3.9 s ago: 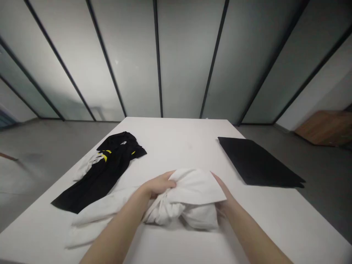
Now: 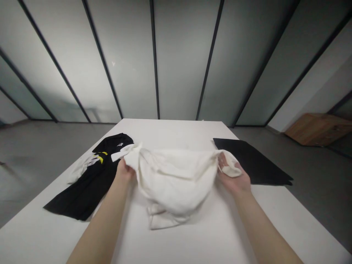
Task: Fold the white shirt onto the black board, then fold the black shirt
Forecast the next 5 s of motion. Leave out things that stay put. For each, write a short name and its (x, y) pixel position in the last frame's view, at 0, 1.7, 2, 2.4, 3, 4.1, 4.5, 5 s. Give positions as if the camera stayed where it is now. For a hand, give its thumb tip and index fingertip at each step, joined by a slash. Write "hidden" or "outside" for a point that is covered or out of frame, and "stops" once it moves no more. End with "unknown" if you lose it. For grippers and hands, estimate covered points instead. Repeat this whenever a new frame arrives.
white T-shirt: (177, 183) (179, 173) (179, 172) (176, 168) (180, 184) (178, 194) (181, 201) (177, 191)
left hand: (129, 152)/(132, 149) (147, 159)/(146, 154) (147, 159)/(145, 154) (141, 159)/(137, 151) (97, 161)/(115, 159) (163, 197)/(157, 179) (173, 195)/(165, 189) (174, 159)/(169, 151)

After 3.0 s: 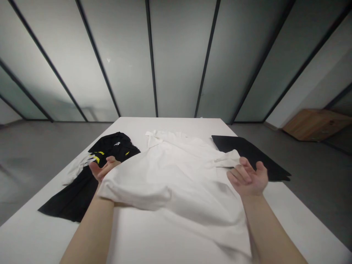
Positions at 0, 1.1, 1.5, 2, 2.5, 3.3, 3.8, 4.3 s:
white T-shirt: (179, 183) (177, 193) (180, 200) (176, 190) (176, 186) (175, 188) stops
left hand: (92, 161)/(111, 159) (162, 196)/(156, 178) (172, 195)/(164, 188) (172, 158)/(167, 150) (158, 152)/(155, 147) (165, 167)/(162, 159) (160, 171)/(156, 163) (139, 158)/(135, 152)
right hand: (255, 159)/(239, 165) (196, 189)/(194, 174) (195, 184)/(198, 181) (178, 157)/(183, 150) (192, 149)/(194, 145) (181, 170)/(180, 161) (188, 171)/(189, 162) (197, 164)/(199, 157)

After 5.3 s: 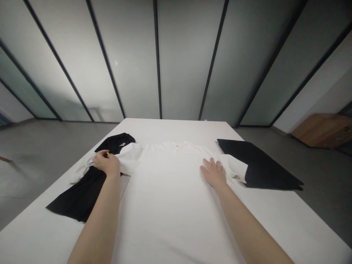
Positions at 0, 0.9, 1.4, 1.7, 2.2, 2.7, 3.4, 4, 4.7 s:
white T-shirt: (175, 194) (177, 193) (178, 198) (179, 203) (177, 202) (179, 202) (181, 202) (181, 202) (177, 201)
left hand: (111, 155)/(110, 152) (154, 161)/(150, 153) (169, 183)/(166, 173) (172, 198)/(169, 191) (147, 152)/(154, 150) (153, 153)/(156, 152) (157, 155)/(161, 155) (157, 156)/(160, 156) (162, 161)/(164, 157)
right hand: (203, 167)/(205, 160) (204, 165)/(204, 157) (192, 188)/(191, 176) (192, 199)/(191, 192) (201, 154)/(191, 155) (213, 158)/(210, 153) (209, 163)/(212, 164) (212, 156)/(209, 152) (197, 156)/(195, 154)

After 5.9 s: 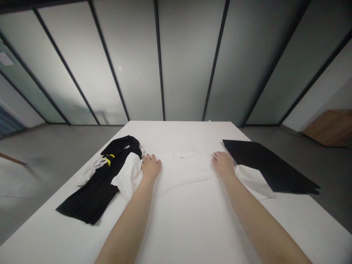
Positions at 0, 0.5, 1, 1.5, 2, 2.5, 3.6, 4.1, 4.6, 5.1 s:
left hand: (158, 161)/(153, 156) (154, 160)/(154, 156) (155, 160)/(155, 157) (160, 161)/(156, 156) (173, 163)/(166, 155) (151, 149)/(156, 146) (168, 160)/(167, 154) (162, 158)/(160, 152) (160, 158)/(157, 153) (160, 158)/(156, 153)
right hand: (215, 158)/(214, 155) (221, 161)/(220, 161) (218, 159)/(223, 157) (214, 155)/(212, 151) (190, 162)/(195, 154) (208, 148)/(204, 145) (195, 158)/(193, 154) (208, 156)/(207, 152) (210, 157)/(210, 151) (242, 169)/(246, 169)

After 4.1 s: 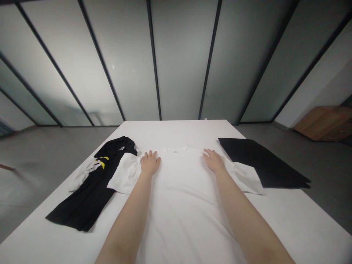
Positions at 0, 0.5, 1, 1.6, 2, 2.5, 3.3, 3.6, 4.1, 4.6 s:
left hand: (158, 158)/(156, 153) (157, 158)/(153, 154) (157, 158)/(153, 153) (157, 158)/(152, 153) (173, 157)/(173, 153) (186, 170)/(187, 162) stops
right hand: (204, 154)/(204, 150) (207, 156)/(207, 149) (238, 166)/(241, 166) (199, 158)/(199, 159) (202, 164)/(201, 159) (211, 155)/(211, 150) (220, 150)/(214, 151) (207, 159)/(205, 157) (208, 157)/(207, 151) (205, 155)/(197, 154)

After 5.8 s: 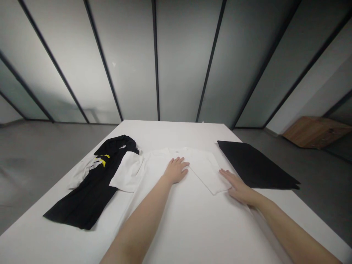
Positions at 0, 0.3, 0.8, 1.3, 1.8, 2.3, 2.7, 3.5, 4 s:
right hand: (226, 188)/(217, 172) (232, 184)/(224, 176) (223, 187)/(219, 181) (214, 187)/(215, 194) (211, 156)/(207, 152) (208, 152)/(209, 152) (208, 151)/(205, 151) (203, 155)/(201, 154) (196, 155)/(199, 149)

